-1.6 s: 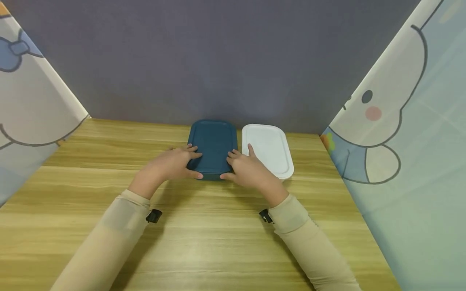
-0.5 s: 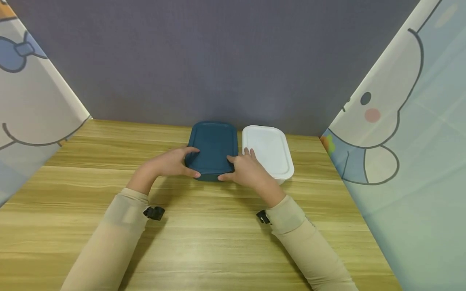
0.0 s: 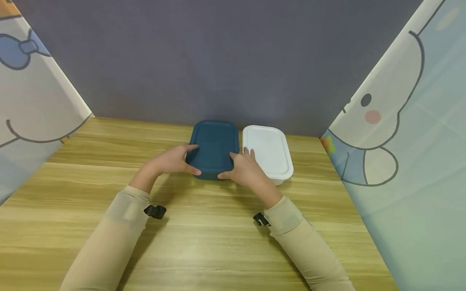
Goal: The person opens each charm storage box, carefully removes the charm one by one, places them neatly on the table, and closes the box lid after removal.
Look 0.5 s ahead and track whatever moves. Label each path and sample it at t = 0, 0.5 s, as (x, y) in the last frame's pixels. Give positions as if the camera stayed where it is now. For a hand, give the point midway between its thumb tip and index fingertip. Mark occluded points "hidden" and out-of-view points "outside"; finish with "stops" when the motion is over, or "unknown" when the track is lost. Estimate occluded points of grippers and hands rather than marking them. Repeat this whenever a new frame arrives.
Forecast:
dark blue box lid: (213, 146) (212, 137)
right hand: (222, 166) (225, 148)

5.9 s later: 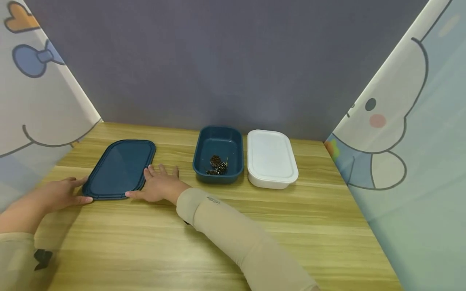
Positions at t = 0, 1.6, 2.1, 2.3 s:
dark blue box lid: (121, 168) (110, 158) (110, 155) hidden
right hand: (129, 184) (117, 179) stops

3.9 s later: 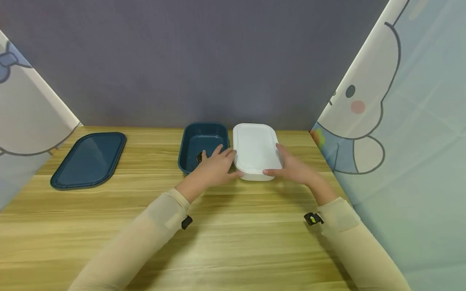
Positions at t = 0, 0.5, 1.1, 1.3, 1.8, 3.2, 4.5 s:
white box lid: (257, 148) (258, 148) (258, 148) (258, 148) (258, 131) (214, 139) hidden
left hand: (239, 162) (243, 162) (242, 163) (242, 161) (240, 142) (212, 162) unknown
right hand: (271, 157) (272, 160) (274, 162) (274, 161) (274, 148) (237, 148) unknown

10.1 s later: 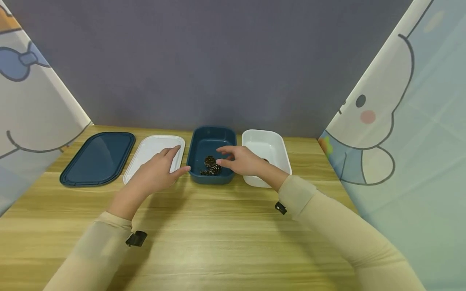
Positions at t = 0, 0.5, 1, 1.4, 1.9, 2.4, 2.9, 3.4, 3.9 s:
pine cone charm: (216, 169) (216, 169) (215, 167) (214, 165) (214, 144) (219, 156) (212, 182) (211, 196) (212, 200)
left hand: (182, 156) (191, 159) (194, 164) stops
right hand: (214, 156) (210, 166) (211, 170) (211, 167) (210, 144) (210, 162) (206, 187) (206, 203) (205, 207)

